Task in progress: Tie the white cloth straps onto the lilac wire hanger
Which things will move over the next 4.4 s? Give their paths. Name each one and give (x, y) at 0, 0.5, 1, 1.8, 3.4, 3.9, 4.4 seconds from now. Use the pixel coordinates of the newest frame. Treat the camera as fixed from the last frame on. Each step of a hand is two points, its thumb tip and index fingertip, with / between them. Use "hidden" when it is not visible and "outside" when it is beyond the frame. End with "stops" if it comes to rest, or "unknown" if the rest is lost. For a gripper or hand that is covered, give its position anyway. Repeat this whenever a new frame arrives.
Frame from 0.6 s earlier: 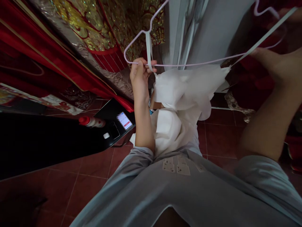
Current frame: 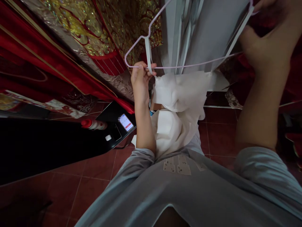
left hand: (141, 65)/(145, 68) (144, 67)/(149, 70) (153, 69)/(160, 73) (136, 65)/(142, 63) (141, 62)/(143, 65) (142, 62)/(143, 66) (142, 66)/(145, 67)

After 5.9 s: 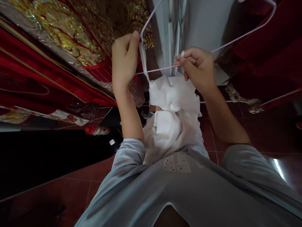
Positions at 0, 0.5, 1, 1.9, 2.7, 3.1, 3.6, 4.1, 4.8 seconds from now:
lilac wire hanger: (184, 63) (185, 60) (180, 61) (182, 62) (181, 67) (176, 67) (172, 66) (173, 68) (177, 68)
white cloth garment with straps: (173, 112) (173, 112) (177, 107) (174, 110) (171, 112) (170, 111) (171, 113) (173, 112) (174, 109)
left hand: (101, 22)/(114, 22) (127, 69)/(135, 69) (111, 59)/(121, 64) (119, 62)/(127, 68) (143, 75)/(147, 79) (89, 45)/(111, 21) (136, 69)/(145, 67) (136, 70)/(146, 72) (135, 68)/(142, 72)
right hand: (177, 58)/(179, 62) (185, 58)/(180, 54) (244, 34)/(253, 14) (201, 54)/(199, 37) (179, 73)/(175, 69) (179, 75)/(175, 68) (173, 78)/(170, 67) (223, 53)/(225, 40) outside

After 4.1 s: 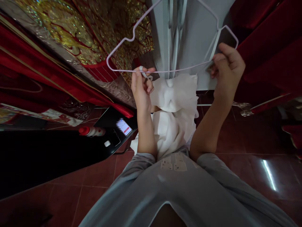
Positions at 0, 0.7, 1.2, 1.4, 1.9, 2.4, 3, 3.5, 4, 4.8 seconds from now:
lilac wire hanger: (172, 71) (176, 71) (184, 69) (186, 70) (189, 71) (182, 70) (180, 71) (185, 72) (181, 70) (179, 69)
left hand: (137, 71)/(146, 73) (135, 68)/(142, 73) (139, 71)/(146, 72) (138, 71)/(145, 74) (138, 71)/(146, 75) (123, 79)/(123, 69) (115, 55)/(107, 40) (131, 40)/(135, 53) (128, 65)/(135, 67) (125, 61)/(134, 67)
right hand: (218, 59)/(220, 47) (258, 13)/outside (237, 70)/(258, 45) (211, 71)/(224, 47) (201, 72)/(214, 44) (188, 72)/(191, 56) (186, 70)/(188, 62) (188, 69)/(189, 64) (190, 70)/(186, 66) (230, 44)/(239, 28)

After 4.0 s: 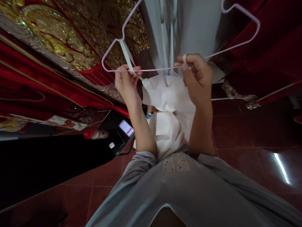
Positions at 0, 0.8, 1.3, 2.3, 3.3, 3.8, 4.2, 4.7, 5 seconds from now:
lilac wire hanger: (177, 67) (175, 66) (178, 64) (170, 68) (163, 68) (165, 69) (169, 69) (169, 68) (171, 69)
white cloth garment with straps: (168, 112) (173, 110) (170, 111) (169, 112) (170, 111) (170, 112) (174, 108) (171, 113) (168, 113)
left hand: (123, 67)/(130, 69) (120, 63)/(129, 68) (127, 69)/(134, 70) (80, 38)/(113, 30) (136, 62)/(144, 70) (139, 66)/(144, 71) (139, 65)/(145, 71) (146, 66)/(150, 70) (121, 82)/(117, 73)
right hand: (185, 66)/(181, 62) (229, 34)/(238, 15) (190, 60)/(192, 44) (169, 83)/(165, 68) unknown

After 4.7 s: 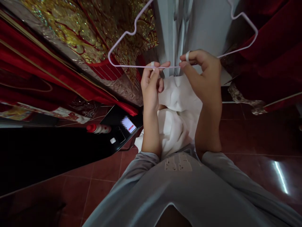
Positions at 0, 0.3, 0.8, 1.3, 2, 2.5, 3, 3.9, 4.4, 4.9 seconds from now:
white cloth garment with straps: (176, 112) (173, 112) (169, 113) (170, 113) (175, 112) (180, 109) (177, 110) (173, 111) (172, 111) (174, 110)
left hand: (155, 63)/(158, 67) (127, 78)/(125, 69) (108, 56)/(100, 46) (131, 40)/(129, 39) (129, 61)/(122, 53) (131, 66)/(119, 55) (132, 61)/(129, 61) (114, 57)/(133, 55) (67, 60)/(77, 37) (140, 64)/(147, 68)
right hand: (182, 65)/(178, 62) (186, 67)/(182, 57) (181, 69)/(176, 64) (181, 68)/(175, 67) (197, 69)/(195, 44) (256, 25)/(266, 11) unknown

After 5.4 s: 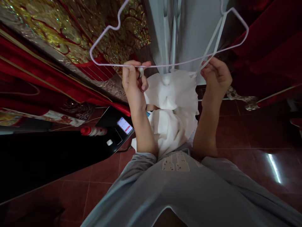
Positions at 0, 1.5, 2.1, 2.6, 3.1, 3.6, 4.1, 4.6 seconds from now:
left hand: (131, 62)/(139, 68) (129, 63)/(137, 69) (121, 74)/(117, 66) (109, 53)/(67, 30) (121, 37)/(125, 20) (119, 58)/(122, 60) (116, 52)/(124, 60) (121, 59)/(127, 63)
right hand: (207, 71)/(211, 60) (263, 35)/(268, 15) (195, 56)/(209, 21) (194, 56)/(205, 26) unknown

